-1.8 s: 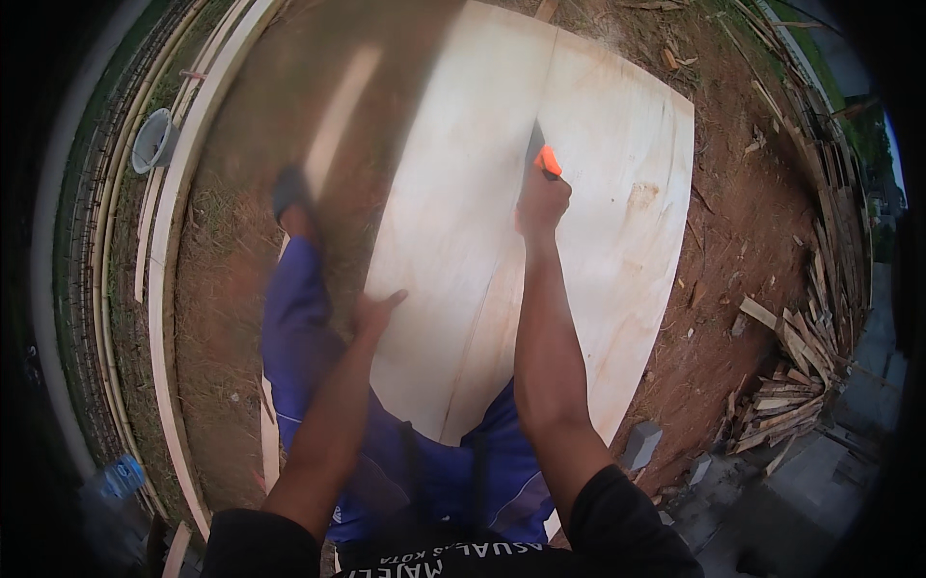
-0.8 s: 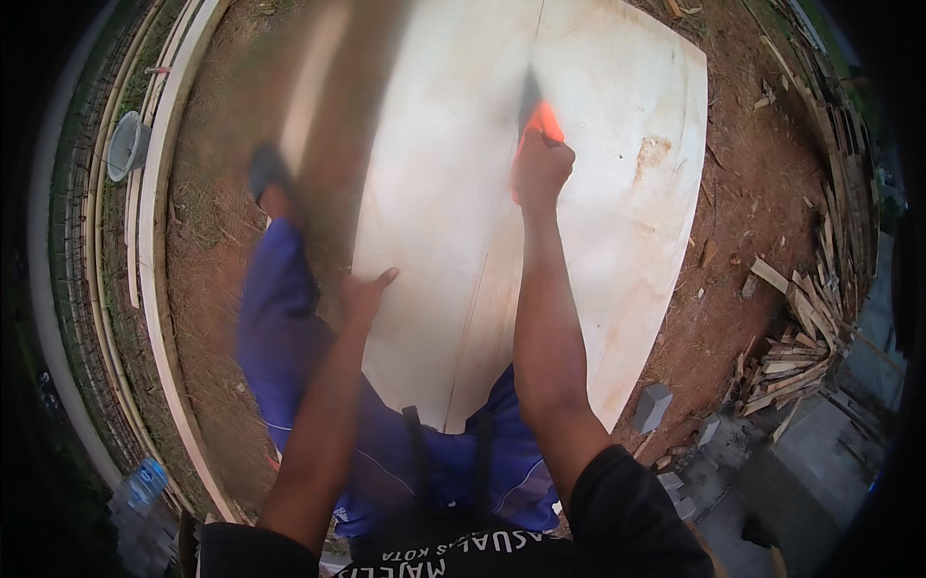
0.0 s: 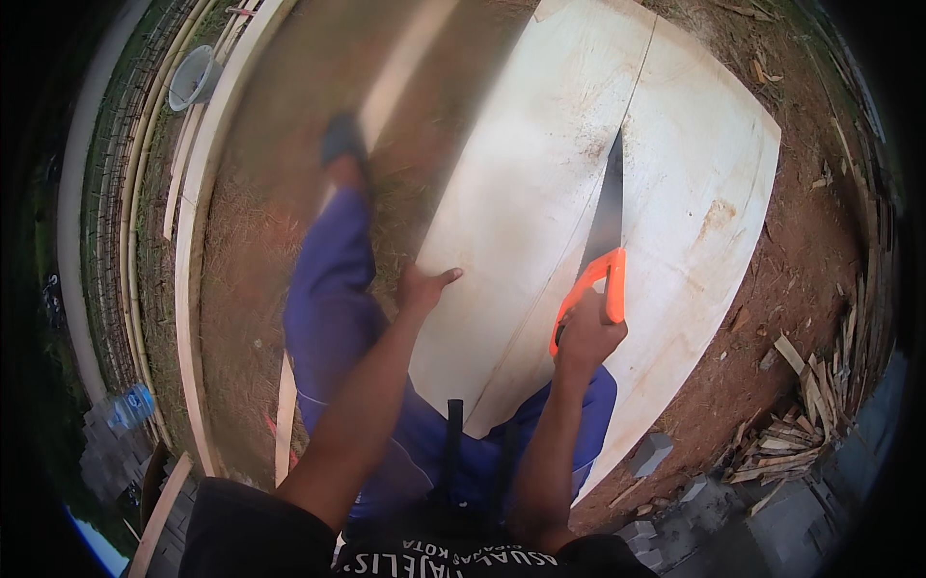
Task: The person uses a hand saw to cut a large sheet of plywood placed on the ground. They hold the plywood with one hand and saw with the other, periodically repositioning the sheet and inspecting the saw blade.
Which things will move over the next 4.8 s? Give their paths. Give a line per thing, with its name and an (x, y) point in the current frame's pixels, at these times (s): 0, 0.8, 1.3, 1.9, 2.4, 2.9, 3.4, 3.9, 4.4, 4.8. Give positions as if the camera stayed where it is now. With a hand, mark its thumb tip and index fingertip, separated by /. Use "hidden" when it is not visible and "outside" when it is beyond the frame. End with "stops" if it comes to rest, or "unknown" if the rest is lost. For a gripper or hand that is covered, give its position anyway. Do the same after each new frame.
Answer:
hand saw with orange handle: (606, 253) (644, 160) (640, 172) (650, 151) (651, 152) (649, 151) (653, 159) (639, 170) (634, 188) (584, 285)
right hand: (594, 278)/(587, 294) (614, 247)/(611, 267) (628, 206)/(626, 223) (630, 179)/(625, 197) (633, 180)/(626, 201) (638, 172)/(631, 198) (631, 182)/(627, 199) (620, 198)/(615, 217) (611, 218)/(605, 230) (561, 302)/(555, 319)

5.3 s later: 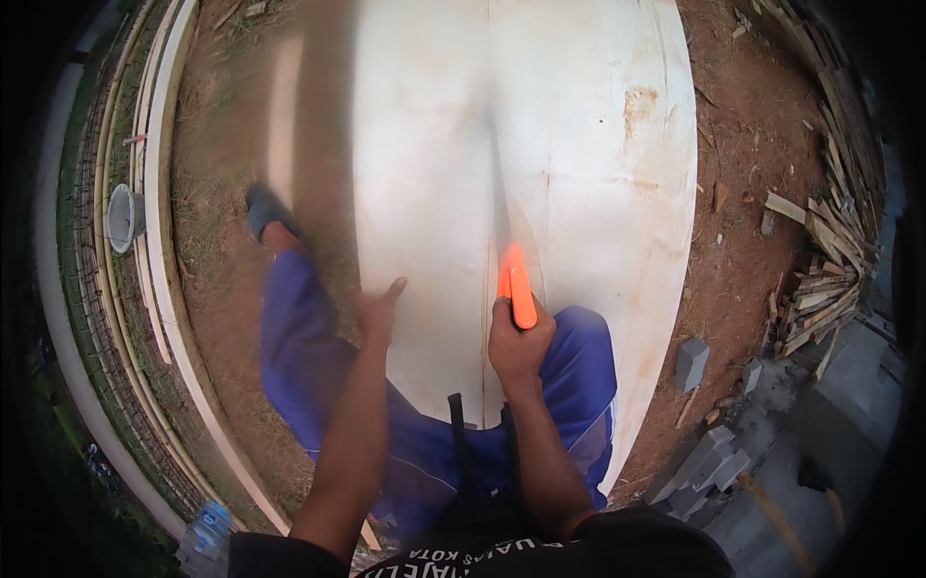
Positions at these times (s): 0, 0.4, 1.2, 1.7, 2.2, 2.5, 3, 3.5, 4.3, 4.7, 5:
hand saw with orange handle: (511, 249) (509, 218) (525, 100) (522, 107) (523, 101) (515, 260) (521, 269) (521, 262) (511, 144) (526, 123) (519, 278)
right hand: (498, 271)/(498, 284) (494, 257)/(496, 273) (507, 141)/(511, 160) (507, 152)/(511, 170) (498, 141)/(502, 157) (504, 292)/(501, 302) (507, 296)/(505, 305) (510, 295)/(505, 300) (498, 189)/(504, 210) (511, 168)/(516, 188) (511, 309)/(507, 316)

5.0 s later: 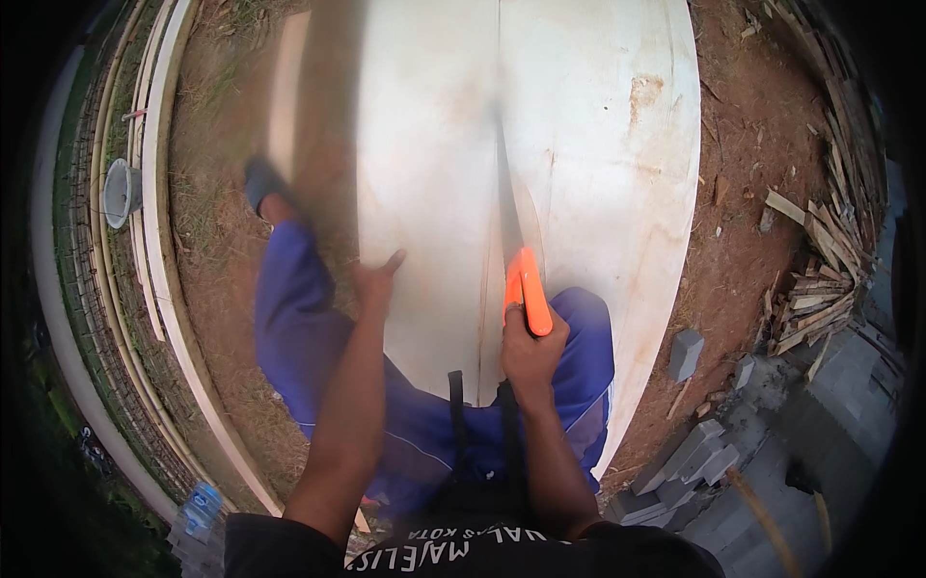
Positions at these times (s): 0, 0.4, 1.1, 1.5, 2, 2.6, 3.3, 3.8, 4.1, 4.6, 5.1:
hand saw with orange handle: (521, 250) (528, 257) (525, 149) (534, 254) (526, 249) (524, 145) (505, 149) (511, 163) (518, 126) (519, 139) (516, 135)
right hand: (512, 282)/(507, 288) (516, 292)/(512, 302) (524, 190)/(521, 205) (526, 280)/(521, 288) (518, 275)/(517, 293) (520, 182)/(521, 200) (501, 201)/(500, 214) (511, 216)/(509, 235) (514, 167)/(514, 182) (519, 179)/(523, 195) (515, 176)/(515, 194)

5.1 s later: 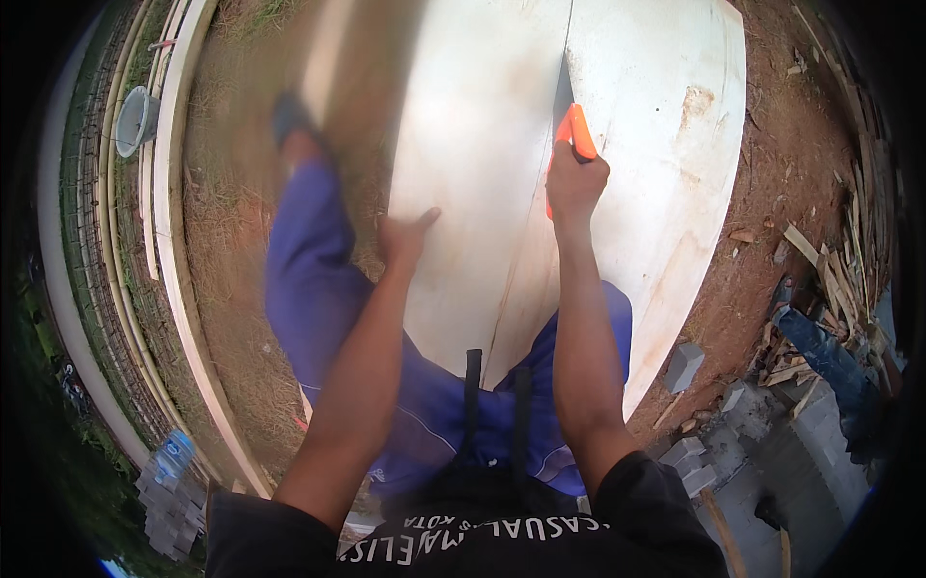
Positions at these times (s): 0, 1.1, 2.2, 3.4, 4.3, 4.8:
hand saw with orange handle: (570, 111) (569, 98) (560, 207) (564, 154) (567, 234) (571, 222)
right hand: (561, 151)/(559, 169) (560, 137)/(568, 157) (547, 248)/(546, 265) (564, 198)/(569, 217) (559, 266)/(558, 282) (571, 257)/(573, 276)

